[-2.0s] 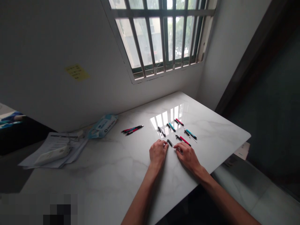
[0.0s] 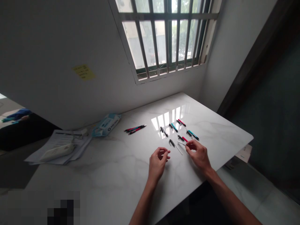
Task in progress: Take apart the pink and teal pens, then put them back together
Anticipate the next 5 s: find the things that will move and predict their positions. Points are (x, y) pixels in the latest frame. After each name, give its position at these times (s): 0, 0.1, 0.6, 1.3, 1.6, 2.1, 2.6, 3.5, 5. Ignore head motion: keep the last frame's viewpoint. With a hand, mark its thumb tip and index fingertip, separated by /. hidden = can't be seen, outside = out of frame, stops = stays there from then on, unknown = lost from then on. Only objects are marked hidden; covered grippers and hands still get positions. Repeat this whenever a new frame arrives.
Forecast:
grey pen barrel: (182, 144) (181, 146) (179, 145) (178, 145) (177, 145) (177, 146) stops
teal pen barrel: (136, 130) (136, 130) (136, 130) (136, 130) (136, 130) (136, 130) (135, 130) (133, 130) (135, 147)
black pen grip section: hidden hidden hidden hidden hidden hidden hidden (137, 128) (137, 142)
left hand: (169, 151)/(168, 152) (170, 151)/(170, 152) (172, 149)/(175, 148) (171, 149)/(170, 147) (172, 148)/(171, 146) (172, 148)/(172, 146) (145, 130)/(145, 126) (135, 130)/(135, 128) (137, 145)/(138, 144)
right hand: (186, 146)/(187, 146) (186, 148)/(186, 149) (183, 148)/(182, 149) (183, 148)/(180, 147) (182, 149)/(180, 147) (181, 149)/(179, 148) (183, 148)/(180, 144) (182, 149)/(179, 148) (133, 138)/(142, 142)

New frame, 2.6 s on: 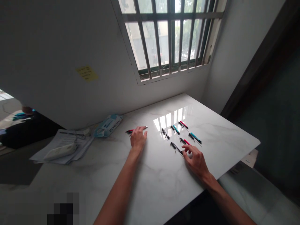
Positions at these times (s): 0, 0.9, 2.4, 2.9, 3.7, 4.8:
teal pen barrel: (136, 131) (134, 131) (134, 150) (137, 156) (136, 150) (138, 153)
black pen grip section: hidden (139, 129) (138, 144) (140, 145) (138, 142) (140, 144)
left hand: (146, 131)/(147, 128) (136, 131)/(137, 129) (138, 147)/(139, 146) (139, 146)/(144, 147) (139, 146)/(139, 147) (143, 148)/(142, 150)
right hand: (185, 151)/(182, 147) (184, 152)/(181, 152) (134, 140)/(143, 144) (142, 136)/(142, 136) (150, 141)/(148, 138) (137, 149)/(133, 143)

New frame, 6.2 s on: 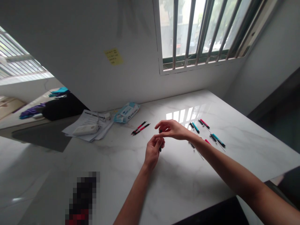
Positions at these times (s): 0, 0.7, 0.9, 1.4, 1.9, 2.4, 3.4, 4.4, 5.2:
teal pen barrel: (160, 144) (162, 146) (161, 146) (161, 146) (161, 146) (159, 145) (149, 141) (165, 131) (164, 129)
black pen grip section: (160, 131) (164, 123) (170, 121) (171, 131) stops
thin pen refill: hidden (164, 133) (162, 133) (163, 133) (162, 133) (158, 132) (174, 127) (175, 134) hidden
left hand: (162, 138)/(163, 139) (164, 138)/(166, 138) (163, 138)/(165, 138) (163, 138)/(165, 138) (164, 139)/(166, 138) (160, 136)/(161, 137) (158, 137)/(157, 136) (168, 132)/(169, 129) (169, 126)/(170, 126)
right hand: (158, 137)/(156, 129) (164, 124)/(161, 112) (169, 120)/(167, 116) (172, 132)/(168, 125) (173, 135)/(166, 127) (159, 136)/(158, 136) (176, 130)/(173, 128) (178, 133)/(175, 133) (171, 133)/(170, 129)

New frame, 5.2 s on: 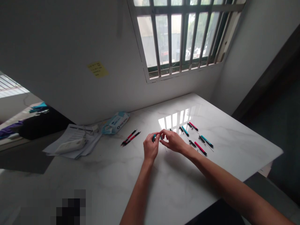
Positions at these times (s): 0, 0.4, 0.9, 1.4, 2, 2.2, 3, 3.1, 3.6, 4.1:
teal pen barrel: (155, 137) (154, 140) (162, 134) (165, 128) (167, 136) (168, 138) (167, 139) stops
left hand: (159, 134)/(160, 134) (153, 136)/(153, 133) (160, 140)/(158, 138) (159, 141)/(158, 141) (161, 144)/(163, 143) (162, 143)/(163, 142) (165, 150)/(164, 148) (165, 149)/(164, 148) (151, 140)/(152, 139) (138, 135)/(139, 132)
right hand: (162, 141)/(161, 137) (159, 142)/(159, 142) (163, 131)/(162, 129) (169, 131)/(169, 131) (168, 141)/(168, 139) (168, 142)/(169, 141) (168, 141)/(165, 138) (167, 141)/(165, 138) (167, 137)/(164, 135) (165, 132)/(166, 134)

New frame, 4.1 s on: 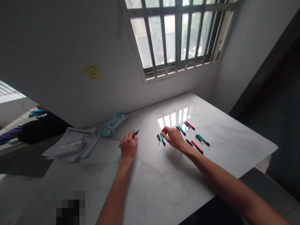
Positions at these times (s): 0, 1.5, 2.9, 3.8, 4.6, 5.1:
black pen grip section: hidden (160, 149) hidden (156, 149) (156, 150) (164, 131)
left hand: (135, 136)/(136, 134) (158, 153)/(161, 159) (159, 153)/(161, 160) (163, 162)/(161, 159) (163, 163)/(160, 160) (162, 162)/(157, 161)
right hand: (161, 133)/(162, 135) (161, 147)/(162, 145) (155, 147)/(165, 153) (157, 154)/(152, 144) (156, 156)/(151, 144) (162, 136)/(163, 129)

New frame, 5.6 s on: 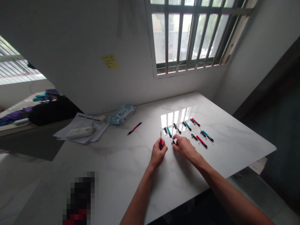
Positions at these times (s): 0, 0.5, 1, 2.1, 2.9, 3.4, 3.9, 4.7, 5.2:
pink pen barrel: (161, 142) (165, 143) (156, 141) (164, 146) (166, 143) (169, 145) (170, 145) (173, 151) (178, 147)
thin pen refill: (161, 134) (165, 137) (169, 144) (179, 150) (179, 151) (179, 151) (179, 151) (180, 152) (182, 154)
left hand: (167, 147)/(162, 146) (172, 148)/(169, 146) (167, 140)/(165, 138) (169, 148)/(167, 148) (167, 143)/(168, 143) (172, 145)/(172, 145) (172, 145)/(173, 145) (169, 147)/(167, 143) (176, 152)/(174, 151)
right hand: (174, 145)/(172, 140) (165, 139)/(165, 139) (167, 143)/(166, 143) (181, 156)/(177, 150) (181, 155)/(177, 151) (182, 155)/(177, 151) (182, 155)/(177, 151) (180, 156)/(178, 154) (183, 141)/(181, 139)

